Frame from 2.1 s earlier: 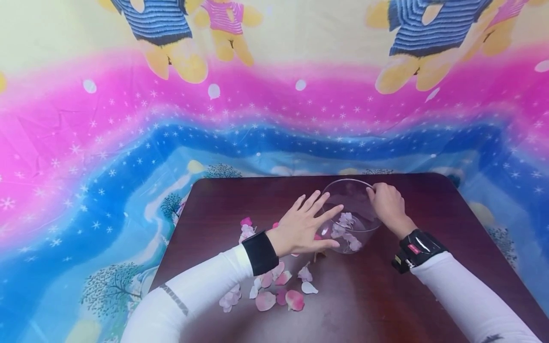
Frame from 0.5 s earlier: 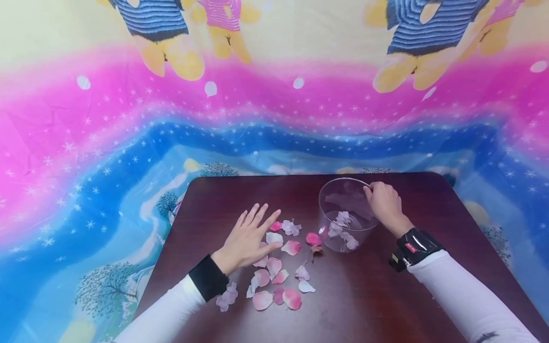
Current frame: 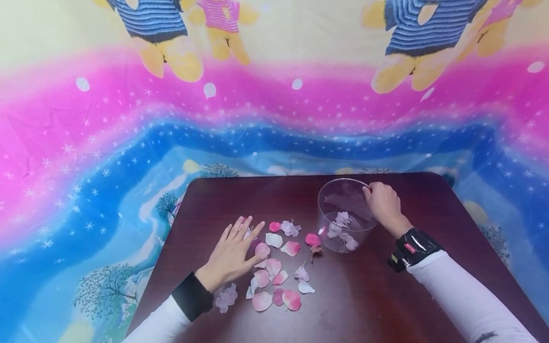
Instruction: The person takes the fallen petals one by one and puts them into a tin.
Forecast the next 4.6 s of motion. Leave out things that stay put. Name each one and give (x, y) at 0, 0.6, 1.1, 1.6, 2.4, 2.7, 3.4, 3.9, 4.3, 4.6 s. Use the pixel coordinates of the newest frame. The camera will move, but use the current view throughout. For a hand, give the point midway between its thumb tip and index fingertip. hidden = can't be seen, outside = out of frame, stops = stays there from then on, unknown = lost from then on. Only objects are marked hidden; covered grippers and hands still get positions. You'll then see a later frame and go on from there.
pale lilac blossom: (226, 298) (226, 298) (226, 298) (226, 298) (236, 300) (237, 301) (242, 288) (248, 277) (251, 269) (253, 265)
left hand: (264, 240) (251, 261) (244, 282) (240, 298) (233, 300) (232, 301) (236, 288) (241, 273) (243, 268) (245, 263)

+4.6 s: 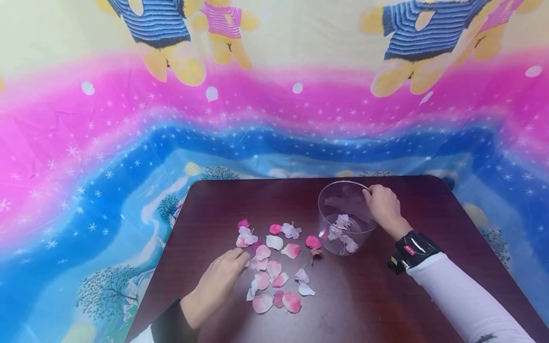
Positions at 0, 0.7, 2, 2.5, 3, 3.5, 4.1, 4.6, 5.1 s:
pale lilac blossom: (254, 264) (267, 253) (306, 236) (329, 229) (340, 220) (349, 215) hidden hidden hidden
left hand: (246, 264) (260, 254) (299, 238) (318, 229) (330, 218) (343, 211) unknown

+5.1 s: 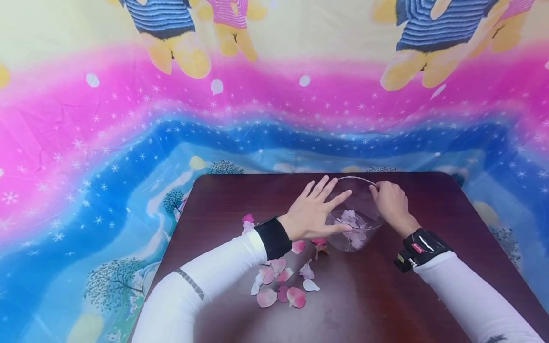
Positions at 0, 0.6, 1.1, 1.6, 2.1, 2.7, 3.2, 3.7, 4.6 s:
pale lilac blossom: (249, 227) (249, 227) (249, 227) (249, 227) (249, 227) (249, 227) (254, 235) (254, 239) (253, 230)

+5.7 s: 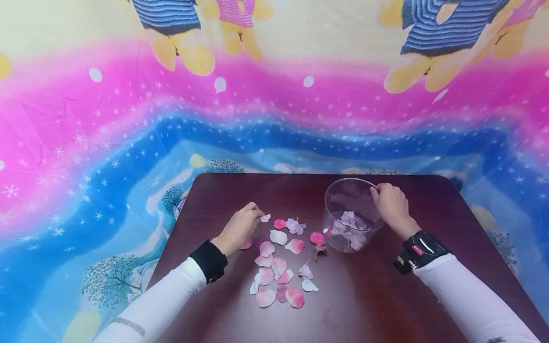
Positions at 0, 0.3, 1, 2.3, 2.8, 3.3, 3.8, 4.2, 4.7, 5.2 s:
pale lilac blossom: (264, 218) (268, 217) (282, 215) (322, 214) (339, 211) (350, 203) hidden hidden hidden hidden
left hand: (263, 220) (267, 218) (281, 215) (321, 214) (337, 211) (349, 205) (358, 211) unknown

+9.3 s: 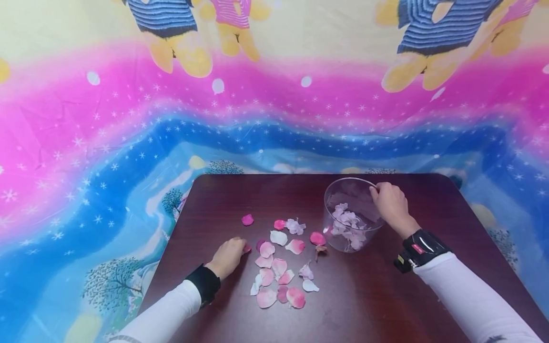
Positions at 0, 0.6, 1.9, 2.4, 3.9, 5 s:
pink rose petal: (247, 249) (247, 243) (268, 218) (278, 214) (330, 204) hidden
left hand: (245, 252) (246, 247) (267, 224) (276, 220) (327, 208) (364, 213)

